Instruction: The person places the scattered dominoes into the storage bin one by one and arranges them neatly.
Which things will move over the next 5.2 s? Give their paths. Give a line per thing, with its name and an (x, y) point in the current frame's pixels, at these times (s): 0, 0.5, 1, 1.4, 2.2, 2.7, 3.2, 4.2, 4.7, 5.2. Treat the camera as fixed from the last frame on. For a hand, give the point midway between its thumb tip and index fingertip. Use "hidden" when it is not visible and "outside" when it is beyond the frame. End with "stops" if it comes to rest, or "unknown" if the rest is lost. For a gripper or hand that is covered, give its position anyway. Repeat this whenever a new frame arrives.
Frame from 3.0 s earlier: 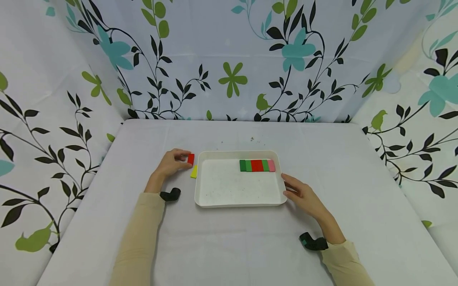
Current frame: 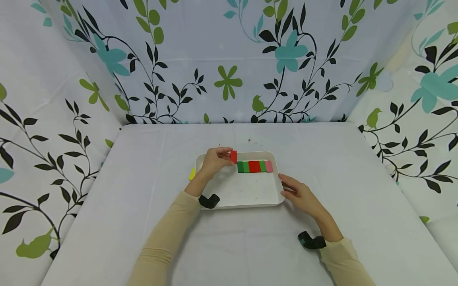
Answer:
red domino: (234, 156) (233, 160) (234, 165) stops
left hand: (230, 157) (230, 160) (231, 165) (232, 165) (231, 166) (231, 166) (231, 166) (195, 144) (186, 164) (189, 171)

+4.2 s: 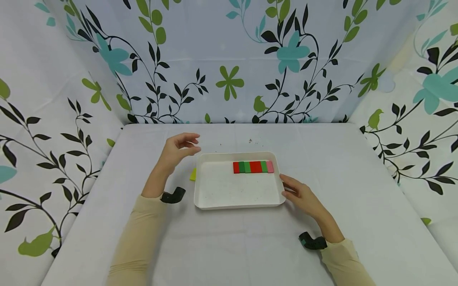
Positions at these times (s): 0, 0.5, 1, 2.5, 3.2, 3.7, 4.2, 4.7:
yellow domino: (193, 175) (193, 175) (193, 175) (193, 171) (184, 159) (192, 141) (225, 146) (229, 155)
left hand: (197, 144) (187, 163) (190, 171) (190, 171) (180, 160) (190, 142) (221, 147) (224, 156)

